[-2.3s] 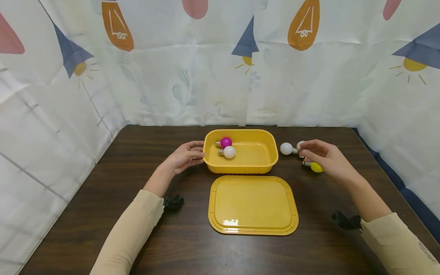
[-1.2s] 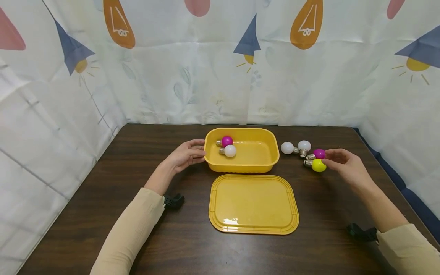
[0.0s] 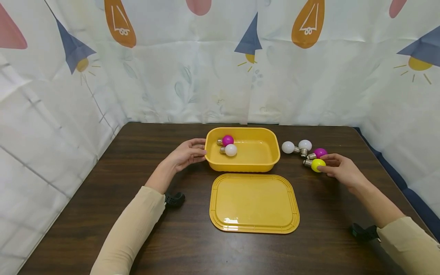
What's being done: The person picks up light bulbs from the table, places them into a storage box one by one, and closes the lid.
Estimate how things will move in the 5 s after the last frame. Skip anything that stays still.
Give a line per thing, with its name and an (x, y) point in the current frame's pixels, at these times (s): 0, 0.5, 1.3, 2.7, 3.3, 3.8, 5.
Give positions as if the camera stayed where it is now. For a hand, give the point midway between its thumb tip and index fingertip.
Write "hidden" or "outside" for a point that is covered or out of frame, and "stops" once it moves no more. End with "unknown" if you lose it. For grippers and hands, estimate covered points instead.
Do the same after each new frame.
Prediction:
yellow light bulb: (316, 165) (315, 166) (311, 161) (296, 148) (285, 143) (277, 142) (263, 146)
right hand: (315, 163) (313, 165) (309, 160) (294, 146) (283, 141) (275, 141) (259, 144)

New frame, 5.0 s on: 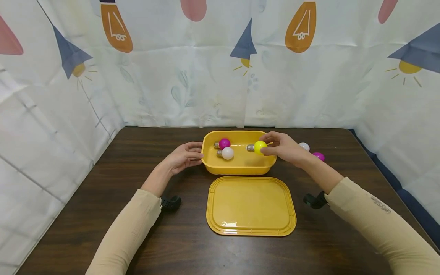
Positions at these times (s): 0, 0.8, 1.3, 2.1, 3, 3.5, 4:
yellow light bulb: (258, 148) (250, 150) (245, 152) (237, 157) (232, 160) (229, 162) (227, 162)
right hand: (254, 147) (247, 149) (241, 151) (233, 156) (227, 160) (224, 161) (223, 162)

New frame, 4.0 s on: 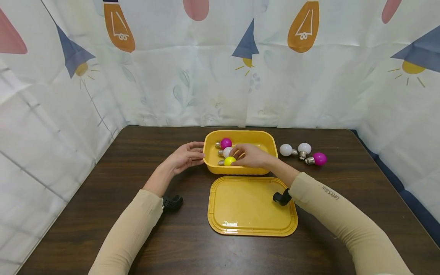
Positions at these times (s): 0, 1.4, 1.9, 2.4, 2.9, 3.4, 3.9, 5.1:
right hand: (225, 162) (233, 161) (242, 159) (251, 157) (260, 156) (270, 154) (279, 154) (302, 157)

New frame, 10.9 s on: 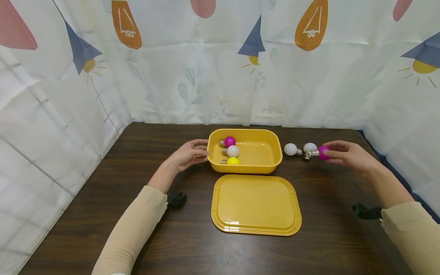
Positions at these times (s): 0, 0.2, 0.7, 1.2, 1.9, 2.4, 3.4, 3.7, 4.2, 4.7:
magenta light bulb: (321, 153) (319, 152) (315, 149) (309, 146) (303, 142) (299, 141) (287, 137) (283, 138) (278, 138) (273, 137)
right hand: (321, 149) (318, 148) (314, 145) (308, 142) (302, 139) (297, 137) (285, 134) (281, 134) (275, 134) (269, 134)

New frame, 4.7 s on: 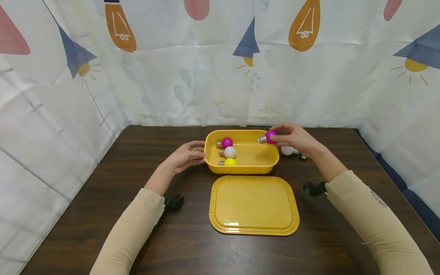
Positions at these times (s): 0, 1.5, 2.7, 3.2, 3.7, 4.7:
magenta light bulb: (269, 137) (253, 140) (244, 142) (243, 143) stops
right hand: (265, 134) (248, 136) (239, 139) (237, 141) stops

